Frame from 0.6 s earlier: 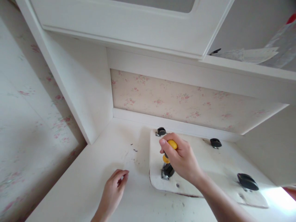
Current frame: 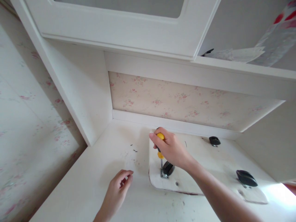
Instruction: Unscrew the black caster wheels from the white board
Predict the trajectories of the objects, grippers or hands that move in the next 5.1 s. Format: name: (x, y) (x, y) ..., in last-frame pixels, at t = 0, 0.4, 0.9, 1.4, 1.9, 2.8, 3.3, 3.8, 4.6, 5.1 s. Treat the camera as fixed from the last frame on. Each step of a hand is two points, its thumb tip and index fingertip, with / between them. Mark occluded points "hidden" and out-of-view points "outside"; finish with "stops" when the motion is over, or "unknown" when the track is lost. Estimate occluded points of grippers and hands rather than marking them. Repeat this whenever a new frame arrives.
yellow and black screwdriver: (160, 150) (159, 148) (164, 143) (165, 143) (169, 145) (161, 146) (160, 148) (163, 147) (164, 146) (164, 142)
left hand: (133, 175)/(134, 174) (159, 151)/(161, 147) (166, 151)/(163, 148) (169, 153)/(168, 149) (172, 153)/(173, 146) (171, 154)/(164, 146) (169, 155)/(162, 148) (168, 153)/(166, 148) (172, 158)/(172, 156) (176, 153)/(173, 157)
right hand: (151, 134)/(155, 141) (150, 134)/(151, 138) (157, 138)/(158, 127) (164, 140)/(161, 125) (169, 142)/(166, 128) (217, 162)/(200, 163) unknown

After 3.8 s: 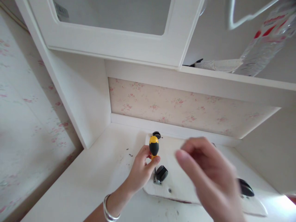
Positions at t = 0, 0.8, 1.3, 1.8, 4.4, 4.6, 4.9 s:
left hand: (159, 158)/(158, 153) (162, 162)/(162, 160) (167, 157)/(163, 161) (168, 159)/(163, 157) (165, 158)/(162, 154) (167, 159)/(163, 156) (167, 157)/(165, 156)
right hand: (174, 160)/(176, 155) (146, 147)/(154, 144) (153, 148)/(157, 145) (155, 145)/(156, 143) (152, 154)/(148, 152) (156, 149)/(153, 150) (164, 152)/(154, 156)

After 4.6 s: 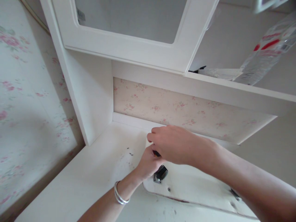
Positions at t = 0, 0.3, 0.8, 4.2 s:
left hand: (169, 157)/(166, 155) (170, 155)/(168, 154) (168, 155)/(164, 147) (153, 181)/(151, 181)
right hand: (160, 146)/(157, 148) (168, 149)/(159, 153) (173, 147)/(159, 152) unknown

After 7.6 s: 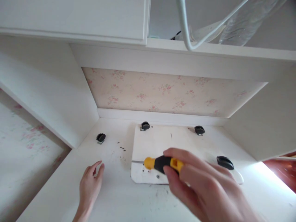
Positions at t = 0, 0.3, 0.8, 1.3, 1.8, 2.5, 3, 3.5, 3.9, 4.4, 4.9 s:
yellow and black screwdriver: (160, 163) (162, 126) (161, 116) (152, 119) (154, 119) (146, 119) (143, 120) (139, 123) (141, 122) (146, 119) (145, 117)
white board: (180, 144) (180, 144) (178, 153) (177, 156) (184, 156) (182, 156) (180, 156) (181, 155) (189, 158) stops
left hand: (103, 165)/(101, 162) (114, 171)/(114, 169) (130, 164)/(135, 172) (135, 153)/(138, 152) (136, 164)/(138, 156) (131, 172)/(131, 164) (130, 172)/(131, 165) (130, 166)/(129, 161) (136, 128)/(137, 120) (144, 125)/(147, 120) (144, 124)/(146, 120)
right hand: (172, 161)/(165, 153) (167, 122)/(170, 120) (164, 111)/(167, 110) (148, 112)/(151, 113) (157, 103)/(154, 112) (147, 105)/(145, 114) (143, 107)/(142, 116) (136, 113)/(137, 120) (137, 110)/(137, 108) (142, 110)/(144, 109) (142, 116)/(145, 113)

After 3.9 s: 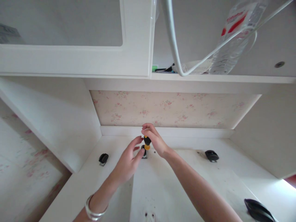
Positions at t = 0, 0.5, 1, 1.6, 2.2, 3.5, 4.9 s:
yellow and black screwdriver: (147, 142) (152, 138) stops
left hand: (143, 150)/(143, 140) (150, 144)/(152, 139) (150, 144)/(152, 139) (150, 145)/(151, 143) (152, 147)/(152, 144) (153, 144)/(154, 136) (158, 147)/(156, 146)
right hand: (143, 131)/(143, 128) (148, 130)/(149, 128) (148, 136)/(151, 132) (149, 139)/(154, 131) (151, 139)/(153, 131) (152, 136)/(153, 123) (151, 137)/(151, 135)

